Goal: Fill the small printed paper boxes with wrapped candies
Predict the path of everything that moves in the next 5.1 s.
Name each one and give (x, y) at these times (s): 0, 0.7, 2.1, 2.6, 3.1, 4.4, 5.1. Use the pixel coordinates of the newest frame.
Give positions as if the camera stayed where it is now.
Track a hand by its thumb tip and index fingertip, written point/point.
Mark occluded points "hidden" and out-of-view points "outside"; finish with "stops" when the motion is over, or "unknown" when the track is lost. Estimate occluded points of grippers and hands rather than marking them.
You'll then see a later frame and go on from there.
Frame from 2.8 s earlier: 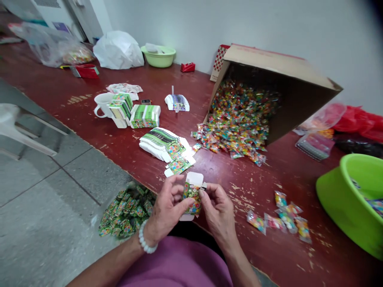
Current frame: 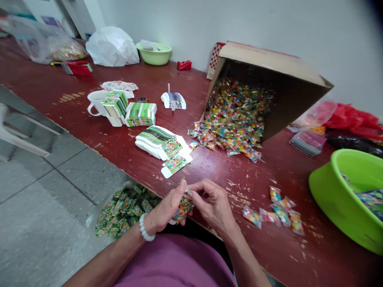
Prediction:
small green printed candy box: (183, 207) (180, 208) (179, 192) (187, 195) (188, 202) (181, 201) (181, 201)
orange wrapped candy packet: hidden hidden (223, 163) (217, 178) (204, 191) hidden hidden
left hand: (188, 182)/(192, 209) (185, 184)/(193, 195) (179, 197)/(182, 189) (194, 200)/(197, 192) (196, 209)/(197, 201) (188, 184)/(192, 188) (188, 186)/(190, 182)
right hand: (190, 193)/(187, 195) (189, 194)/(182, 191) (225, 167)/(223, 164) (226, 174)/(225, 174) (209, 186)/(210, 186) (195, 196)/(197, 188) (191, 195)/(189, 192)

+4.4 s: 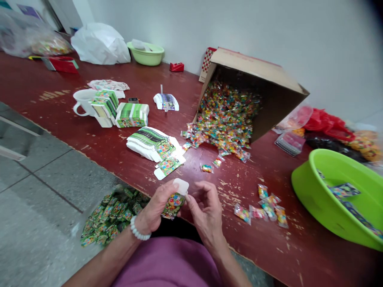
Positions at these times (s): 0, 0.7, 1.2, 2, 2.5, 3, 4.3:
small green printed candy box: (174, 203) (175, 202) (172, 206) (169, 208) (169, 204) (141, 210) hidden
left hand: (181, 185)/(185, 189) (182, 187)/(183, 183) (180, 184)/(186, 183) (178, 187)/(186, 188) (172, 182)/(177, 180) (146, 190)/(151, 184) (163, 172)/(157, 165)
right hand: (189, 197)/(190, 189) (184, 195)/(182, 193) (185, 197)/(181, 199) (177, 203)/(176, 201) (162, 223)/(172, 184) (143, 221)/(150, 183) (166, 169)/(179, 153)

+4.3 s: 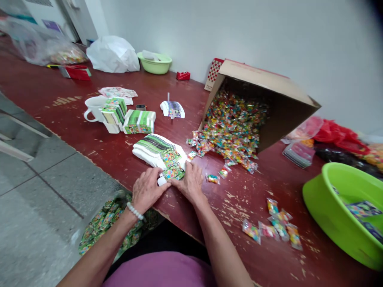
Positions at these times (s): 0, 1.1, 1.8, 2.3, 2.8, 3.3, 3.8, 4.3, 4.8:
small green printed candy box: (172, 173) (166, 189) (178, 201) (182, 213) (188, 215) (189, 231) (191, 215) (190, 214) (188, 213)
left hand: (169, 181)/(163, 173) (166, 180)/(177, 192) (174, 188)/(190, 204) (188, 194)/(188, 185) (186, 191)/(187, 190) (188, 241)/(202, 238) (195, 205)/(201, 225) (196, 202)/(193, 226) (197, 215)/(194, 226)
right hand: (172, 178)/(185, 162) (181, 174)/(181, 176) (196, 187)/(196, 184) (192, 191)/(194, 181) (201, 193)/(201, 187) (201, 197)/(197, 192) (206, 194)/(203, 190) (196, 203)/(195, 197) (193, 216)/(195, 217)

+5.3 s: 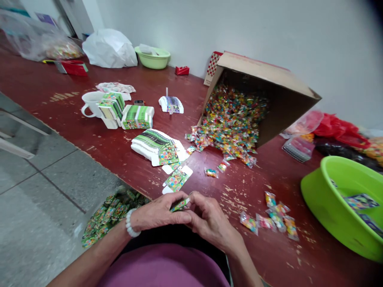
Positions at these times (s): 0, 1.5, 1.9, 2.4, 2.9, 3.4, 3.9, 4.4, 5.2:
small green printed candy box: (180, 205) (175, 198) (173, 195) (171, 193) (170, 192) (171, 195) (173, 196) (178, 200) (175, 210)
left hand: (192, 218)/(193, 206) (187, 206)/(189, 192) (187, 202)/(182, 200) (185, 200)/(180, 201) (185, 199)/(179, 201) (186, 202)/(181, 201) (187, 204)/(182, 203) (193, 212)/(189, 215) (178, 185)/(189, 207)
right hand: (187, 213)/(184, 216) (186, 211)/(181, 195) (206, 191)/(203, 180) (216, 187)/(215, 176) (227, 179)/(225, 173) (216, 174)/(217, 167) (208, 179)/(212, 170) unknown

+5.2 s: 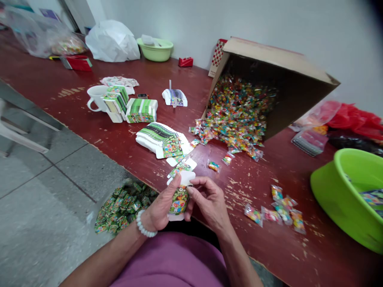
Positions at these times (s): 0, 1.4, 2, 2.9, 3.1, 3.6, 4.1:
small green printed candy box: (179, 199) (188, 198) (188, 196) (191, 196) (190, 196) (191, 200) (190, 205)
left hand: (181, 175)/(193, 197) (203, 226)/(202, 207) (198, 200)/(198, 196) (194, 193)/(190, 177) (192, 193)/(189, 176) (191, 196)/(189, 184) (192, 191)/(190, 190)
right hand: (190, 189)/(193, 185) (185, 208)/(186, 192) (195, 188)/(187, 191) (197, 187)/(199, 180) (196, 188)/(197, 179) (197, 190)/(197, 183) (199, 187)/(197, 191)

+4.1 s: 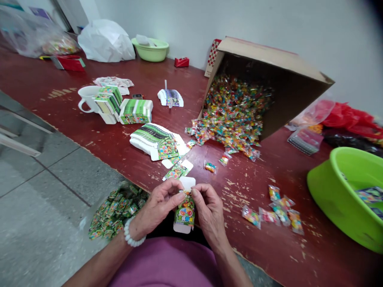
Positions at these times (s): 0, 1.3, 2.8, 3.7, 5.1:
small green printed candy box: (185, 210) (182, 217) (174, 239) (176, 238) (180, 221)
left hand: (187, 195)/(185, 194) (186, 201)/(182, 205) (176, 219)/(176, 218) (184, 214)/(184, 207) (190, 216)/(195, 208)
right hand: (194, 191)/(192, 195) (190, 197)/(190, 191) (183, 221)/(180, 224) (185, 215)/(187, 218) (191, 210)/(189, 213)

